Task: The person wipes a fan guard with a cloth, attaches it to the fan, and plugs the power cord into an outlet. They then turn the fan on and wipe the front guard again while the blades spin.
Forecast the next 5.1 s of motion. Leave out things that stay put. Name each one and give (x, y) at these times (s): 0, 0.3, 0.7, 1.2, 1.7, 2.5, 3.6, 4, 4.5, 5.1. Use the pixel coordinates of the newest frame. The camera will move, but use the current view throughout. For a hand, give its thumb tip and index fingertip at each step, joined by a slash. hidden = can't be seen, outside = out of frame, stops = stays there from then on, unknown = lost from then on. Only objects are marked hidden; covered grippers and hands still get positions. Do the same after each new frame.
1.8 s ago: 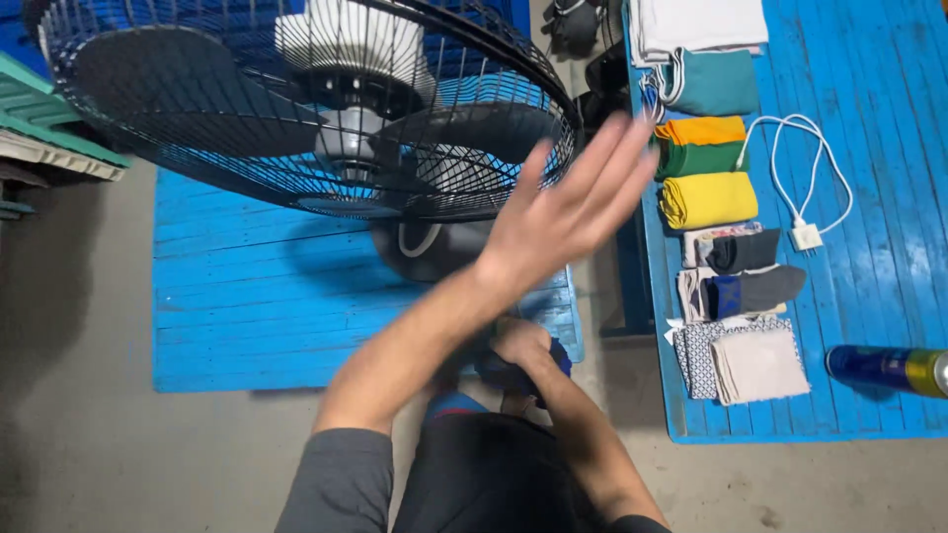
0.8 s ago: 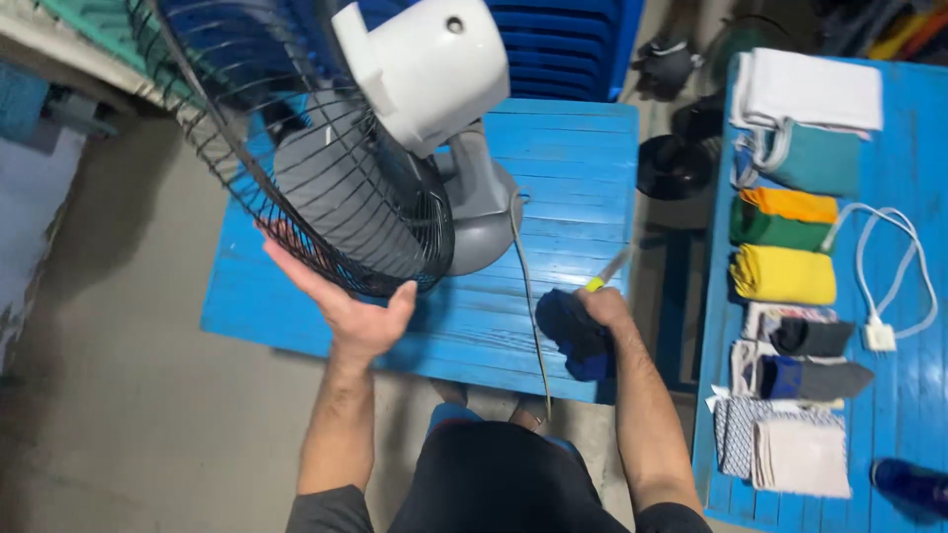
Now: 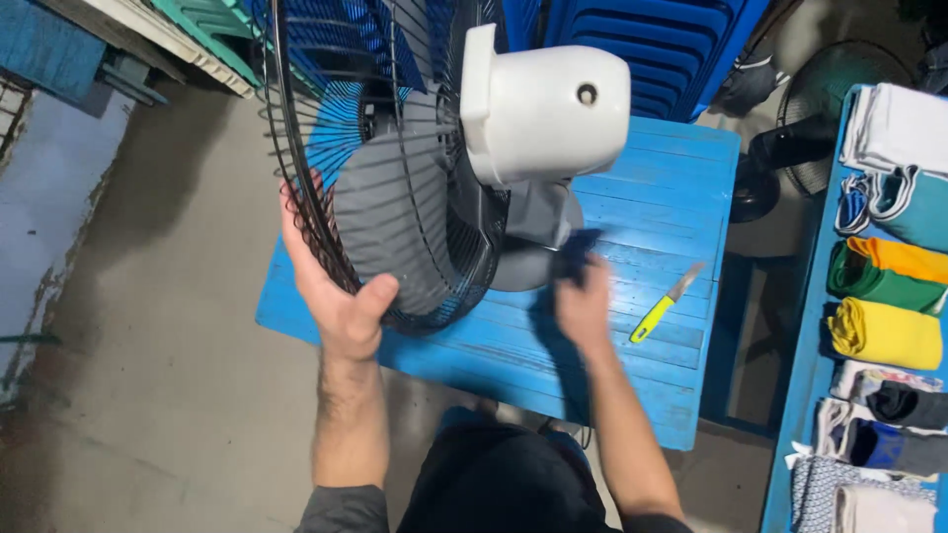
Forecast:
table fan with black wire guard: (437, 155) (436, 151) (440, 150) (424, 118) (432, 121) (417, 130) (432, 139) (441, 139) (428, 129) (427, 120)
black and navy cloth: (575, 258) (570, 264) (581, 261) (543, 218) (649, 158) (515, 60) (532, 276) (539, 276) (547, 275) (487, 306)
left hand: (392, 280)/(291, 185) (371, 273)/(286, 179) (363, 274)/(289, 172) (350, 270)/(280, 163) (352, 275)/(279, 170) (346, 265)/(284, 173) (346, 257)/(276, 155) (367, 268)/(296, 169) (329, 266)/(280, 158) (338, 246)/(280, 150)
right hand: (566, 285)/(577, 263) (570, 290)/(597, 261) (548, 256)/(571, 242) (558, 223)/(574, 199) (644, 181)/(651, 138) (483, 94)/(487, 61) (507, 292)/(522, 266) (464, 289)/(474, 260) (560, 266)/(573, 255) (501, 302)/(515, 281)

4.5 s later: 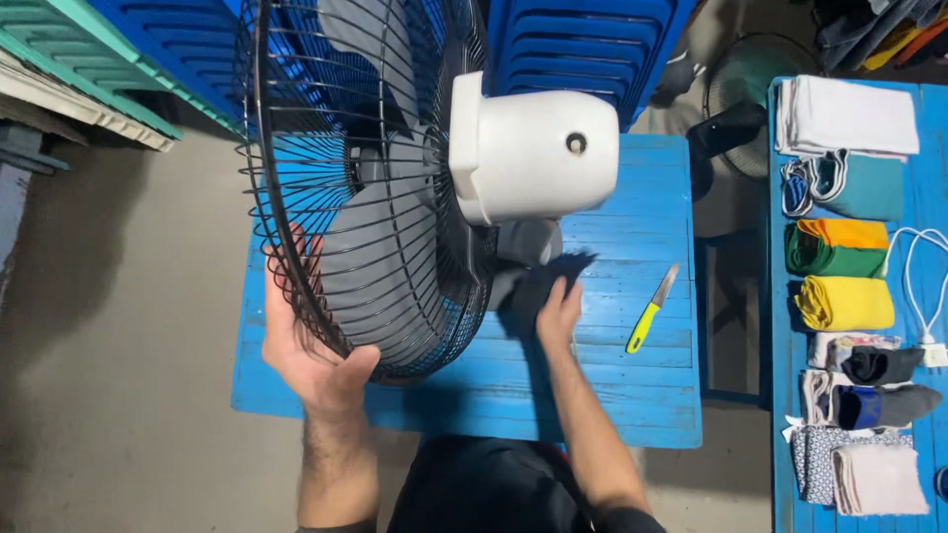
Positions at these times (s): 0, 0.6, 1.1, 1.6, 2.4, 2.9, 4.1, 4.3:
table fan with black wire guard: (422, 178) (420, 167) (444, 175) (419, 161) (526, 258) stops
black and navy cloth: (542, 292) (490, 332) (540, 269) (485, 347) (501, 353) stops
beige fan power cord with plug: (570, 344) (570, 344) (570, 344) (570, 344) (649, 379) (707, 443) outside outside
left hand: (370, 353)/(287, 240) (370, 326)/(283, 230) (354, 325)/(283, 215) (351, 320)/(263, 220) (611, 519)/(617, 501) (727, 403)/(757, 395) outside outside
right hand: (552, 279)/(562, 266) (501, 325)/(510, 302) (516, 290)/(532, 271) (489, 357)/(497, 333) (672, 396)/(654, 382) outside outside outside

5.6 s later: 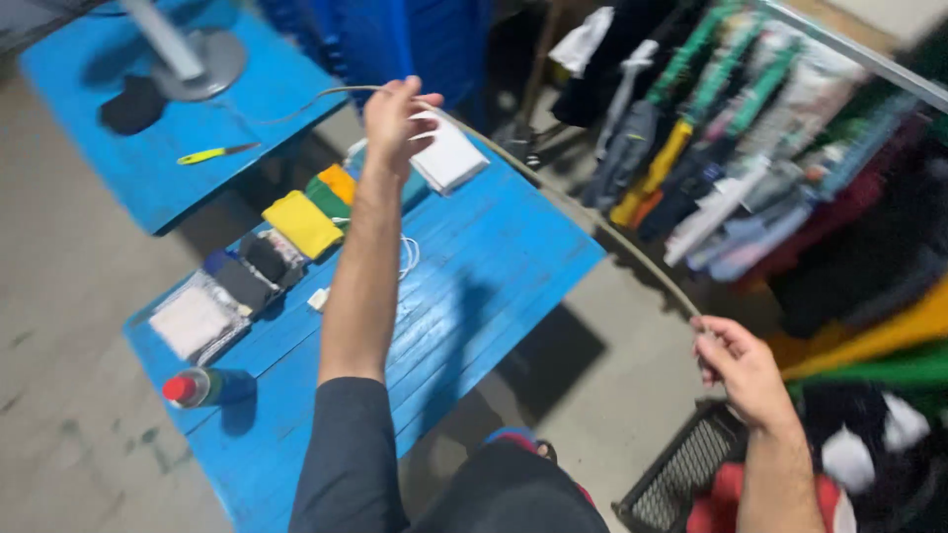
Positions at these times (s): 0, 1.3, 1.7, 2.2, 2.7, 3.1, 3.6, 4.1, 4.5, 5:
beige fan power cord with plug: (504, 155) outside outside (520, 30) (582, 12) outside (605, 13) outside outside outside
left hand: (415, 86)/(412, 90) outside outside outside outside outside outside outside outside outside
right hand: (696, 345)/(689, 327) outside outside outside outside outside outside outside outside outside

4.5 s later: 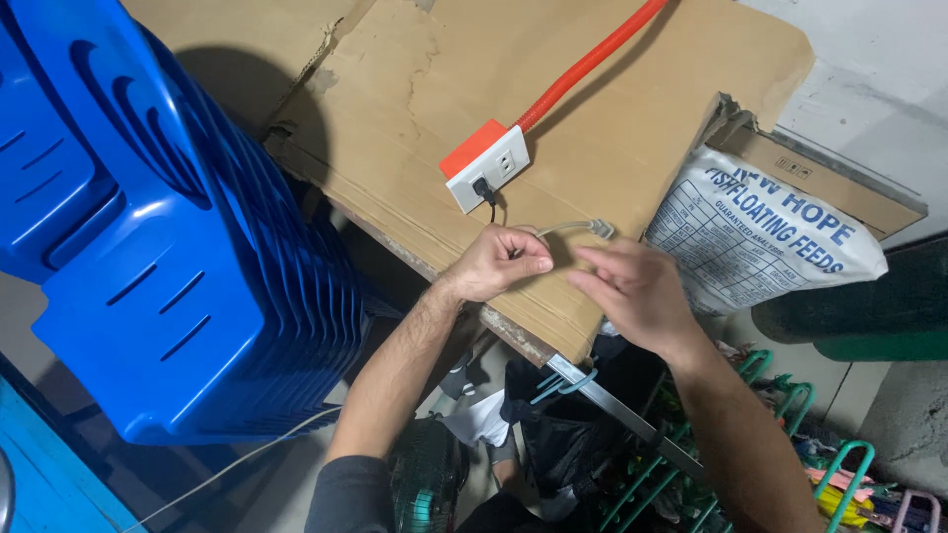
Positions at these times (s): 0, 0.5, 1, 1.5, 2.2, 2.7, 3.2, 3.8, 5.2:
beige fan power cord with plug: (545, 231) (535, 231) (566, 253) (531, 292) (511, 292) outside stops
orange and white outlet box: (484, 164) (484, 164) (484, 164) (512, 175) (524, 181) (477, 202) hidden hidden hidden
left hand: (548, 265)/(547, 266) (539, 253)/(546, 247) (558, 286)/(567, 267) (508, 159)/(489, 146) (529, 177)/(512, 163) (450, 232)/(411, 203) outside outside outside
right hand: (579, 276)/(579, 257) (682, 230)/(688, 234) (592, 207)/(571, 213) (546, 204)/(544, 216) (543, 194)/(539, 202) (548, 213)/(552, 224) outside outside outside

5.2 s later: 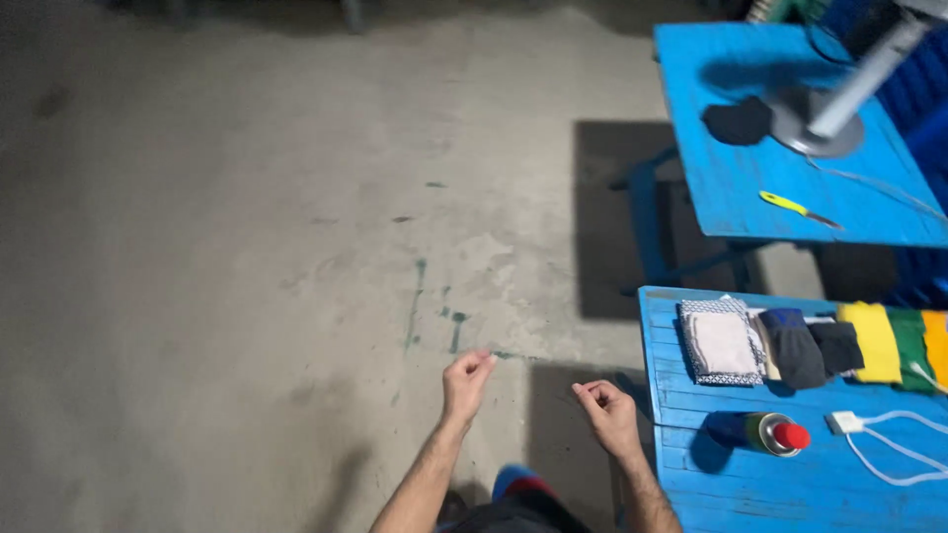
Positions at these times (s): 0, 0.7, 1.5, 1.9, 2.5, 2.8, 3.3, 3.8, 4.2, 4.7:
table fan with black wire guard: (852, 81) (852, 81) (852, 81) (860, 97) outside (866, 0) outside outside outside outside
left hand: (493, 367)/(490, 359) (550, 157)/(553, 158) (649, 92)/(651, 96) (738, 5)/(760, 4) outside/(865, 9) (859, 0)/(878, 22) outside outside outside outside
right hand: (580, 392)/(589, 391) (573, 159)/(594, 153) (734, 134)/(760, 154) (775, 143)/(796, 158) (912, 15)/(932, 44) (855, 34)/(895, 43) (795, 102)/(827, 120) (871, 118)/(892, 142) outside (853, 120)/(867, 132)

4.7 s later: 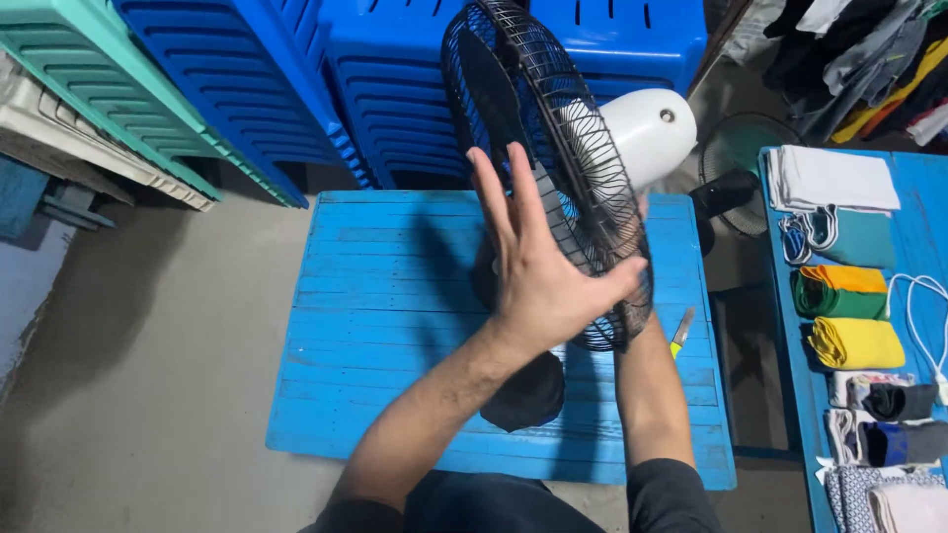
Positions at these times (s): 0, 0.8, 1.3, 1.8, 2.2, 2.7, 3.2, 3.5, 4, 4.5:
table fan with black wire guard: (563, 178) (574, 180) (579, 204) (555, 211) stops
left hand: (635, 268)/(503, 149) (627, 292)/(519, 190) (693, 313)/(545, 228) (450, 343)/(443, 316) (397, 359)/(395, 339) (395, 355)/(396, 337) (415, 360)/(416, 341) (437, 358)/(439, 339) stops
right hand: (598, 215)/(601, 197) (593, 224)/(602, 200) (618, 281)/(634, 257) (537, 343)/(545, 305) (536, 317)/(560, 285) (543, 323)/(557, 291) (517, 348)/(539, 311) (493, 356)/(527, 331) stops

